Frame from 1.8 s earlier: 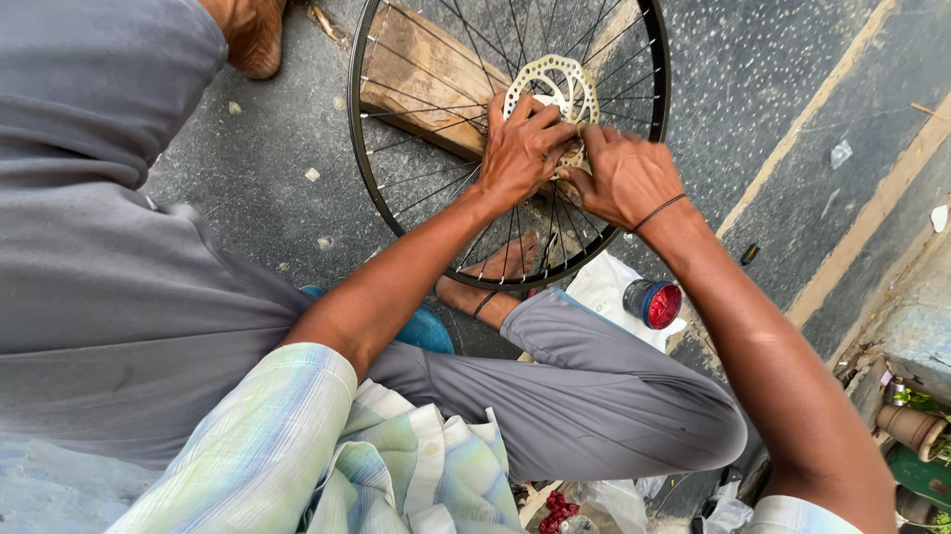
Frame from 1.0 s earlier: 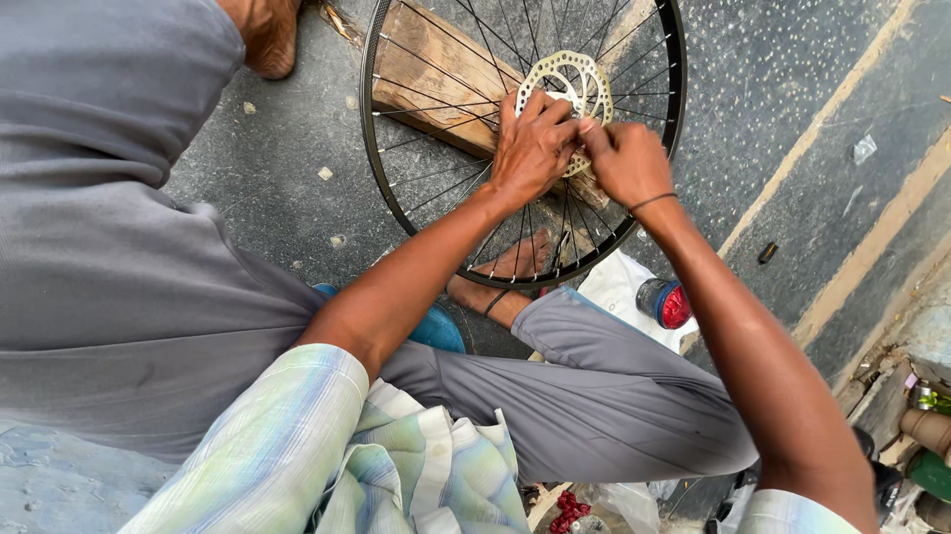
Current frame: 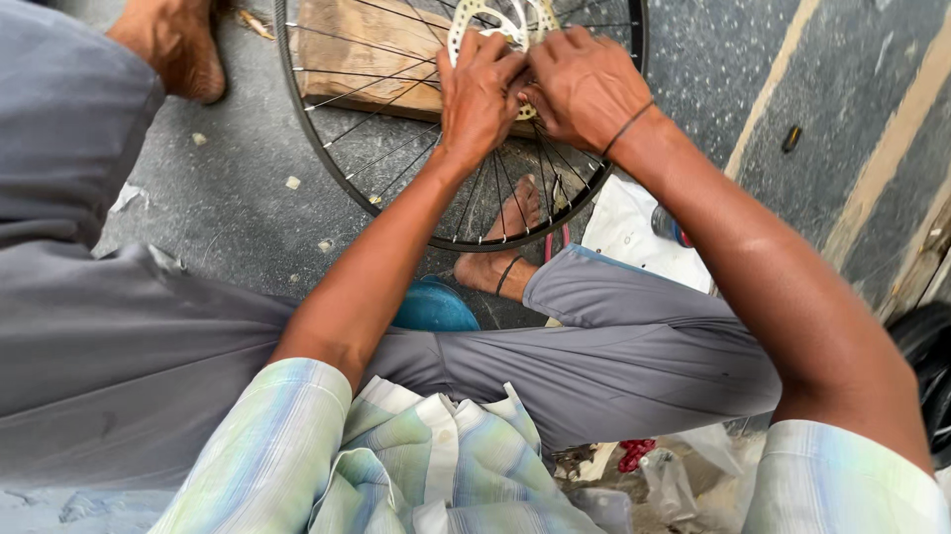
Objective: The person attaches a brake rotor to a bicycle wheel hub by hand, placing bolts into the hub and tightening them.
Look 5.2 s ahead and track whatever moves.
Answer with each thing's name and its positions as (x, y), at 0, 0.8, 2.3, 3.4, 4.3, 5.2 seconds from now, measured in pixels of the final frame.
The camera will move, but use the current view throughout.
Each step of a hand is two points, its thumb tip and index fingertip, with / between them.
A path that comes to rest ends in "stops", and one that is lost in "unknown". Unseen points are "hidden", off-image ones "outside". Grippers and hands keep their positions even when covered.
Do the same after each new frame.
left hand: (524, 77)/(534, 63) (528, 82)/(528, 76) (526, 79)/(526, 64) (513, 92)/(537, 40) (515, 87)/(537, 53) (540, 70)/(542, 50)
right hand: (534, 85)/(556, 66) (527, 61)/(541, 106) (542, 65)/(579, 57) (568, 46)/(574, 56) (572, 55)/(563, 49) (539, 65)/(563, 44)

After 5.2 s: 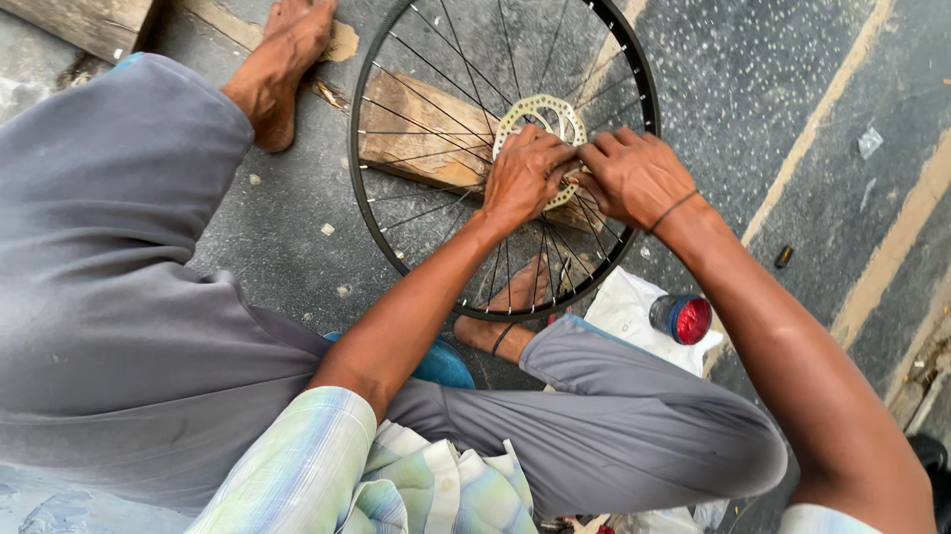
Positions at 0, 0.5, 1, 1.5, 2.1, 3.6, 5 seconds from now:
small black hex key: (576, 160) (586, 144) (575, 145) (574, 148) (579, 146) (587, 151) (573, 140)
left hand: (572, 165)/(576, 149) (577, 161)/(575, 146) (568, 156)/(572, 138) (565, 156)/(570, 141) (572, 161)/(572, 147) (572, 163)/(577, 148) (542, 161)/(568, 108)
right hand: (575, 164)/(596, 148) (586, 146)/(609, 154) (577, 129)/(588, 140) (575, 137)/(580, 168) (592, 137)/(608, 152) (603, 123)/(595, 159) (589, 135)/(595, 144)

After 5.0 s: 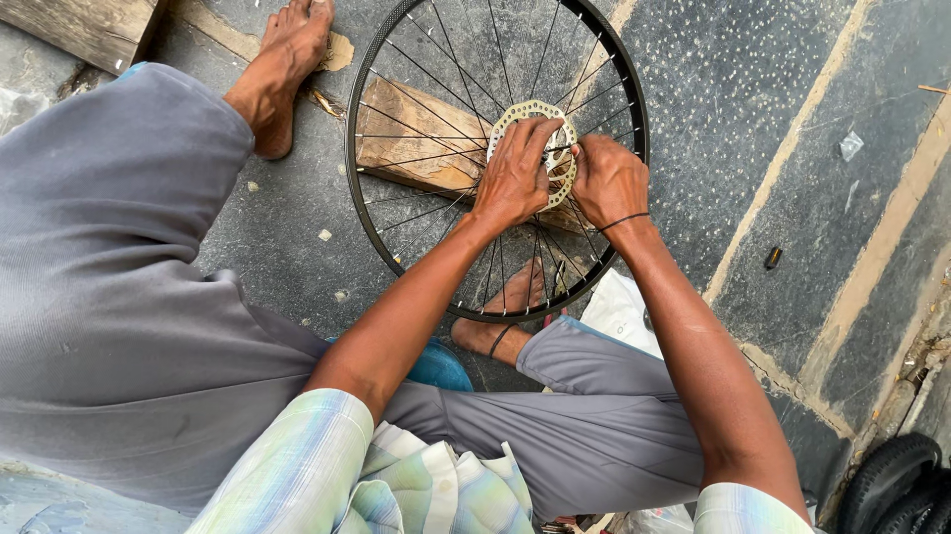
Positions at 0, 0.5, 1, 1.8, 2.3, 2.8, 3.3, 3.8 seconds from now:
left hand: (532, 168)/(557, 117) (532, 167)/(559, 125) (556, 158)/(561, 144) stops
right hand: (578, 144)/(583, 153) (583, 146)/(589, 151) (573, 145)/(576, 164) (577, 151)/(597, 160) (575, 166)/(587, 146) (587, 134)/(586, 148) (566, 149)/(580, 169) (590, 158)/(580, 135)

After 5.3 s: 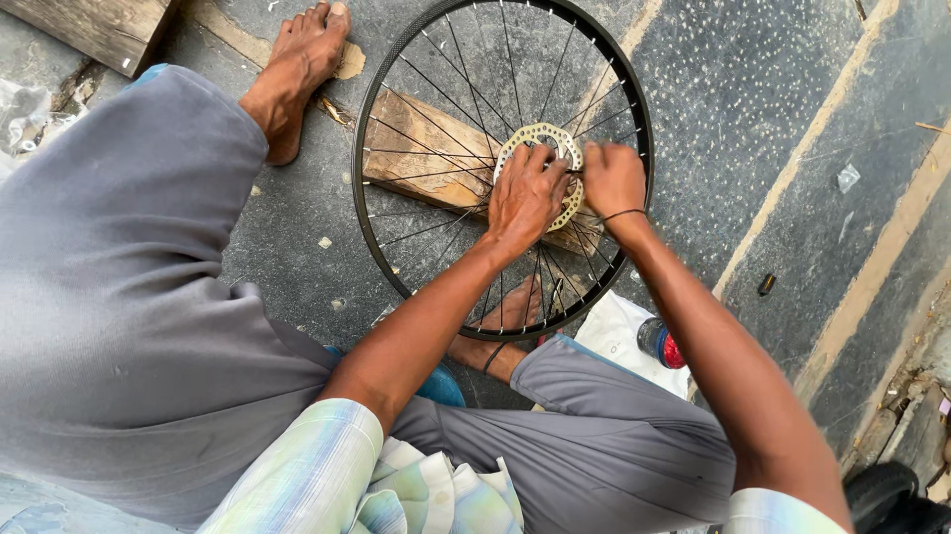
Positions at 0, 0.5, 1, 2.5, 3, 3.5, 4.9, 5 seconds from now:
left hand: (566, 180)/(561, 169) (562, 179)/(562, 168) (568, 177)/(566, 161) (548, 179)/(553, 166) (532, 191)/(550, 131) (533, 188)/(555, 123) (556, 183)/(557, 137) (560, 175)/(555, 143)
right hand: (577, 166)/(585, 163) (579, 175)/(607, 181) (588, 167)/(597, 173) (565, 173)/(585, 169) (575, 166)/(588, 178) (584, 168)/(592, 168) (572, 156)/(579, 156) (568, 144)/(573, 158)

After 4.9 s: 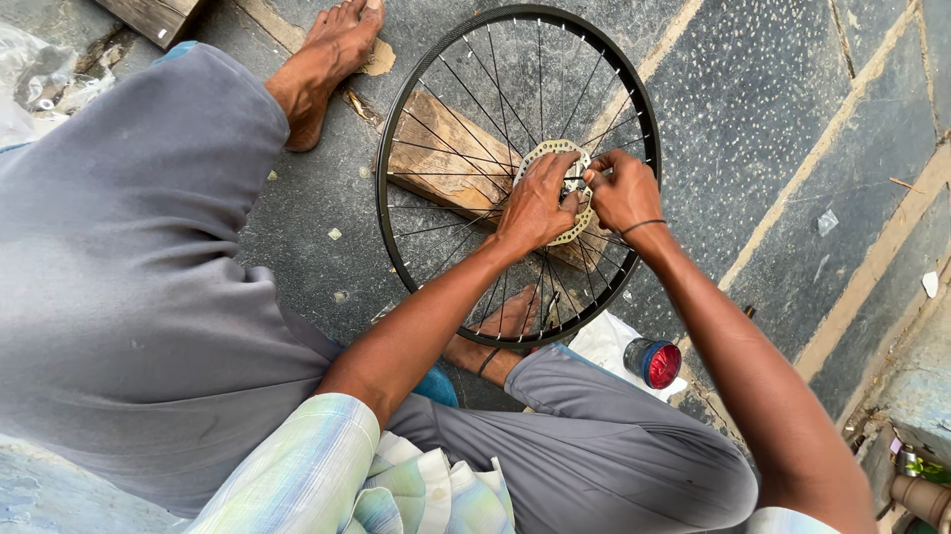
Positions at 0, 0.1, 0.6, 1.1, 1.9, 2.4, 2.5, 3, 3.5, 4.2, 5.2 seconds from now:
black spoked bicycle wheel with brake rotor: (520, 178) (520, 178) (520, 178) (520, 178) (520, 178) (520, 178) (520, 178) (520, 178) (520, 178) (495, 152) (485, 157)
small black hex key: (576, 178) (579, 173) (583, 173) (589, 179) (582, 179) (585, 182) (588, 185) (575, 197) (578, 190) (539, 191) (531, 204)
left hand: (570, 198)/(577, 153) (575, 191)/(573, 159) (569, 182)/(576, 167) (576, 191)/(580, 179) (575, 193)/(577, 176) (581, 179)/(579, 169) (580, 191)/(578, 180) (557, 227)/(537, 199) unknown
right hand: (589, 173)/(595, 174) (586, 161)/(588, 176) (610, 193)/(600, 173) (602, 156)/(606, 183) (587, 179)/(613, 200) (602, 187)/(589, 186) (601, 194)/(594, 189) (578, 201)/(574, 198) (581, 191)/(577, 189) (546, 196)/(542, 188) (549, 212)/(534, 199)

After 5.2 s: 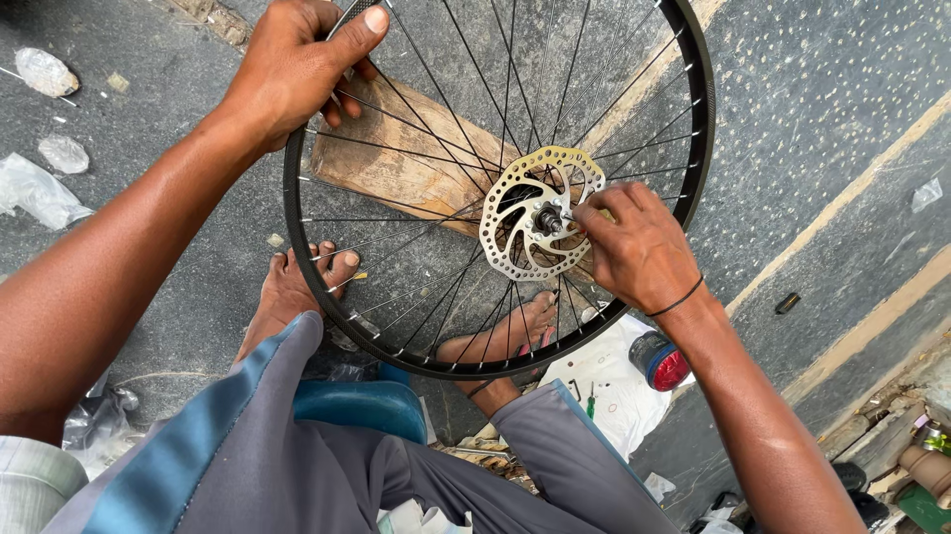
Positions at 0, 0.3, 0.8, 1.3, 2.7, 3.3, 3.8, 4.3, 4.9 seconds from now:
black spoked bicycle wheel with brake rotor: (502, 172) (499, 170) (500, 172) (517, 177) (503, 192) (497, 188) (497, 183) (491, 182) (503, 184)
small black hex key: (571, 217) (570, 205) (574, 216) (591, 209) (575, 236) (567, 212) (576, 226) (576, 213) (569, 215)
left hand: (375, 23)/(363, 59) (372, 23)/(370, 49) (374, 34)/(364, 72) (339, 95)/(316, 159) (306, 163)/(312, 209) (309, 134)/(289, 161) (354, 47)/(354, 64) (322, 46)/(312, 46) (319, 165)/(320, 191)
right hand: (597, 234)/(577, 211) (603, 235)/(573, 209) (586, 213)/(607, 182) (601, 205)/(616, 221) (577, 242)/(581, 231) (592, 241)/(574, 220) (576, 229)/(607, 235) (583, 205)/(597, 214) (584, 213)/(584, 233)

